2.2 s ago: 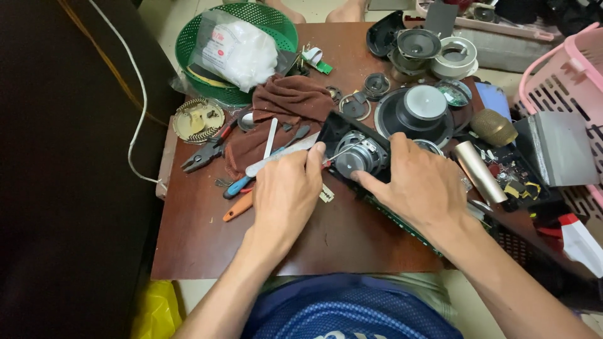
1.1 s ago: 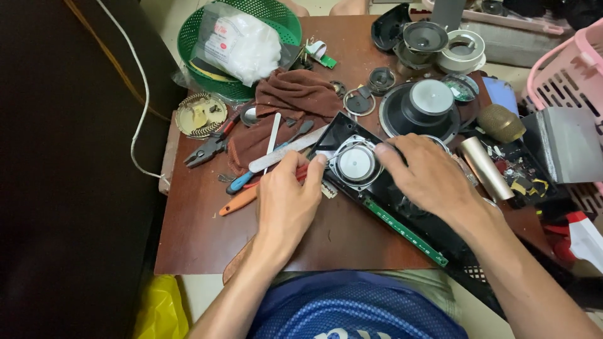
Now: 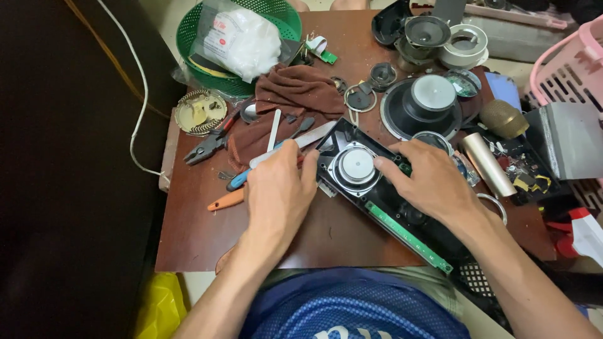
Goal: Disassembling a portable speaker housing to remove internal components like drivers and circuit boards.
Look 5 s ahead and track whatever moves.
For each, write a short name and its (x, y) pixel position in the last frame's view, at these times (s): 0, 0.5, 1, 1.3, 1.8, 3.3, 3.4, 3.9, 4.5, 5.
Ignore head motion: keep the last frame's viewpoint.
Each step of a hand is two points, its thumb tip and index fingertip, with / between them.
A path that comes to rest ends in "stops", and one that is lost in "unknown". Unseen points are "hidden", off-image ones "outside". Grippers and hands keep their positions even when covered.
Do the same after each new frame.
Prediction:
black plastic speaker housing: (429, 224) (431, 226) (429, 225) (428, 223) (429, 222) (428, 215) (428, 215) (428, 215) (443, 216) (439, 214)
small silver speaker driver: (357, 167) (361, 161) (361, 161) (356, 164) (362, 162) (362, 164) (362, 164) (362, 164) (363, 161) (291, 141)
red-handled screwdriver: (303, 158) (306, 160) (310, 165) (298, 161) (306, 159) (280, 146) (279, 149) (293, 185) stops
left hand: (314, 154)/(296, 166) (305, 154)/(298, 172) (312, 158)/(307, 176) (296, 157)/(294, 174) (305, 157)/(301, 174) (276, 164)/(269, 140) (278, 166)/(269, 141) (335, 171)/(321, 152) (374, 170)/(352, 151) (269, 128)/(290, 138)
right hand: (377, 158)/(388, 148) (374, 153)/(382, 136) (373, 160)/(374, 139) (350, 155)/(354, 139) (386, 138)/(386, 136) (521, 157)/(516, 156) (504, 157)/(521, 161) (361, 181)/(416, 129) (355, 203)/(394, 141) (349, 203)/(394, 138)

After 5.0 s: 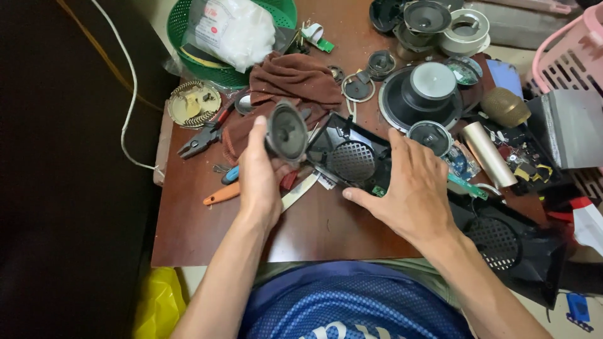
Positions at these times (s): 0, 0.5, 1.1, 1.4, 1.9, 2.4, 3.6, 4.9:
black plastic speaker housing: (438, 205) (429, 179) (427, 171) (424, 178) (427, 198) (388, 161) (328, 128) (332, 143)
small silver speaker driver: (286, 133) (294, 139) (359, 155) (347, 161) (347, 161) (347, 161) hidden (396, 83)
left hand: (263, 119)/(285, 130) (279, 128)/(290, 151) (363, 168)/(355, 139) (315, 135)/(295, 106) (275, 134)/(251, 137) (273, 129)/(250, 127) (305, 173)/(298, 175) (321, 188)/(307, 171)
right hand: (347, 195)/(392, 129) (369, 181)/(439, 121) (372, 167)/(446, 109) (362, 167)/(432, 114) (442, 192)/(462, 185) (414, 143)/(419, 160) (363, 172)/(350, 145) (389, 99)/(417, 70)

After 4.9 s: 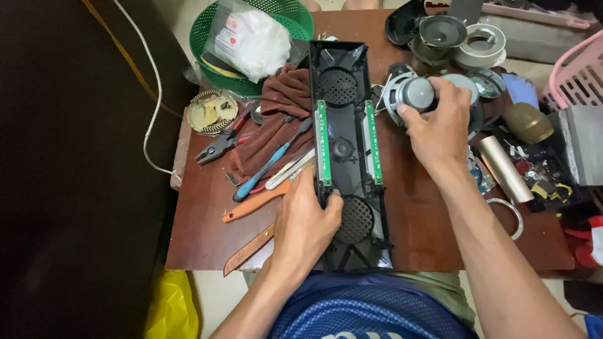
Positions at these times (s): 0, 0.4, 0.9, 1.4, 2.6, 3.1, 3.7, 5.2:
black plastic speaker housing: (344, 153) (346, 152) (348, 154) (351, 157) (351, 154) (375, 132) (372, 142) (387, 133)
small silver speaker driver: (411, 96) (429, 106) (461, 131) (449, 122) (401, 115) stops
red-handled screwdriver: hidden hidden hidden hidden (318, 136) (317, 160) (322, 171) (360, 175)
left hand: (334, 197)/(320, 180) (332, 197)/(312, 145) (403, 163)/(388, 151) (400, 150)/(405, 160) (300, 163)/(304, 142) (343, 181)/(340, 170) (316, 149)/(344, 172) (359, 179)/(370, 168)
right hand: (403, 111)/(432, 83) (421, 122)/(458, 96) (439, 141)/(480, 123) (430, 132)/(468, 114) (351, 170)/(382, 166) (383, 149)/(405, 130) (395, 179)/(385, 160) (427, 147)/(392, 158)

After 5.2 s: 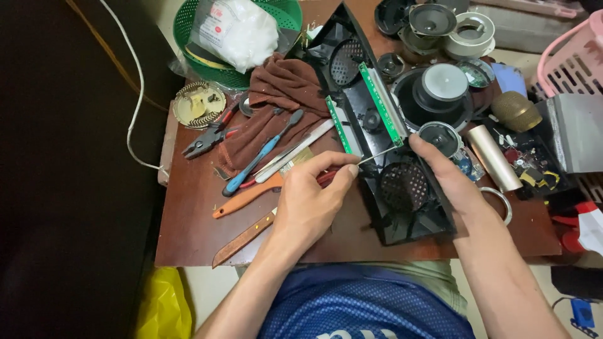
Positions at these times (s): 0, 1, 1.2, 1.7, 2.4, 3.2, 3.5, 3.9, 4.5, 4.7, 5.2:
red-handled screwdriver: (351, 168) (353, 164) (354, 165) (348, 163) (329, 158) (327, 162) (329, 169) (329, 166) (325, 164) (326, 166) (326, 169)
left hand: (349, 170)/(360, 159) (352, 170)/(353, 165) (346, 169)/(350, 169) (350, 171)/(346, 165) (332, 150)/(324, 166) (320, 167)/(315, 165) (312, 153)/(319, 194) (313, 152)/(326, 191) (326, 170)/(319, 161) (318, 154)/(323, 189) (313, 152)/(322, 187)
right hand: (417, 137)/(383, 150) (394, 140)/(395, 116) (393, 145)/(398, 117) (394, 143)/(395, 118) (395, 141)/(396, 116) (398, 141)/(401, 118) stops

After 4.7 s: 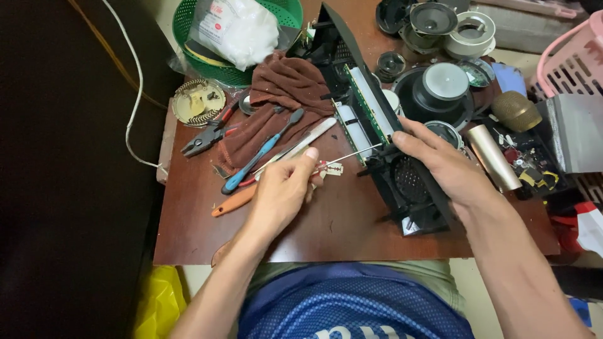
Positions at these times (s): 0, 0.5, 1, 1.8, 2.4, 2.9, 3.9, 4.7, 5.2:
red-handled screwdriver: (326, 165) (326, 168) (324, 163) (292, 153) (292, 163) stops
left hand: (318, 153)/(322, 188) (313, 150)/(321, 186) (313, 146)/(320, 174) (303, 160)/(294, 150) (377, 146)/(372, 148) (363, 142)/(366, 165) (364, 141)/(364, 164) (353, 147)/(362, 157) (352, 141)/(358, 158)
right hand: (400, 139)/(401, 118) (400, 139)/(401, 118) (396, 142)/(397, 119) (395, 138)/(397, 118) (384, 140)/(389, 120) (380, 140)/(388, 117) (369, 140)/(380, 114) (382, 137)/(389, 119) (400, 134)/(408, 105)

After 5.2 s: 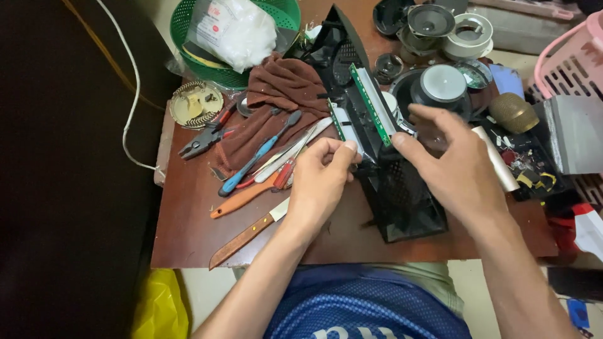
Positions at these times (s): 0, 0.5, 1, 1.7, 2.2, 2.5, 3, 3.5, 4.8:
black plastic speaker housing: (372, 127) (374, 127) (374, 127) (374, 127) (381, 136) stops
red-handled screwdriver: (288, 166) (288, 166) (288, 166) (288, 162) (303, 155) (308, 120) (309, 115) (301, 109) (296, 114)
left hand: (351, 143)/(356, 160) (369, 151)/(370, 175) (382, 155)/(383, 177) (286, 176)/(279, 169) (298, 158)/(305, 160) (307, 122)/(310, 124) (308, 119)/(311, 118) (295, 94)/(302, 116) (290, 114)/(293, 124)
right hand: (398, 136)/(406, 107) (378, 164)/(374, 157) (456, 140)/(455, 139) (453, 127)/(459, 134) (416, 165)/(411, 126) (429, 175)/(406, 119) (427, 174)/(407, 121) (422, 172)/(405, 120) (417, 174)/(404, 122)

